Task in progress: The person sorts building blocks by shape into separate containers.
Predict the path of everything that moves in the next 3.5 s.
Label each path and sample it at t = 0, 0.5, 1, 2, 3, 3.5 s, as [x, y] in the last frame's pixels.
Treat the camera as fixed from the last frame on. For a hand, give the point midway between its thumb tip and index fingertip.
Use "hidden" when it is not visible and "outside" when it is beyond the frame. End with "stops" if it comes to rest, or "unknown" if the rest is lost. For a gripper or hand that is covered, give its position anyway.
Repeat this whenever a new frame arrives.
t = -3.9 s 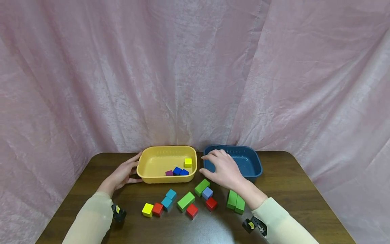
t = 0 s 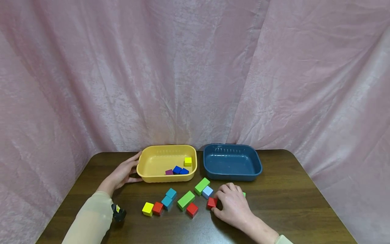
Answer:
red cube: [211, 203] [213, 196] [212, 183] [207, 163] [196, 154] [191, 153]
right hand: [213, 203] [214, 196] [213, 183] [206, 164] [196, 155] [192, 153]

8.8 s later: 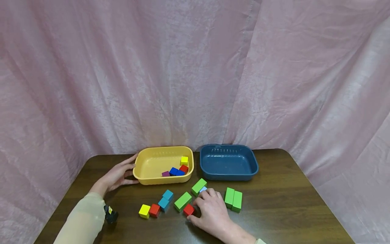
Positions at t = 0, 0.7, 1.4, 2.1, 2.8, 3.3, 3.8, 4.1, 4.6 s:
red cube: [189, 211] [189, 210] [190, 211] [195, 201] [198, 181] [195, 168] [193, 161] [192, 158] [188, 155]
right hand: [189, 211] [190, 212] [191, 211] [196, 202] [199, 183] [196, 170] [194, 162] [193, 158] [189, 156]

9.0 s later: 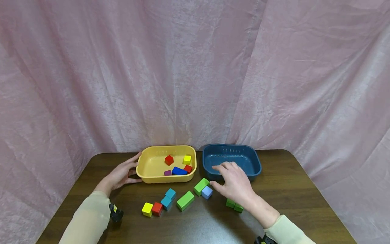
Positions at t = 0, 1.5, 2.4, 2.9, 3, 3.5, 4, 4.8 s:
light periwinkle blue cube: [207, 192] [207, 192] [206, 191] [208, 189] [208, 187] [207, 179] [203, 169] [196, 156]
right hand: [209, 175] [208, 193] [208, 193] [209, 189] [209, 188] [208, 180] [205, 170] [197, 157]

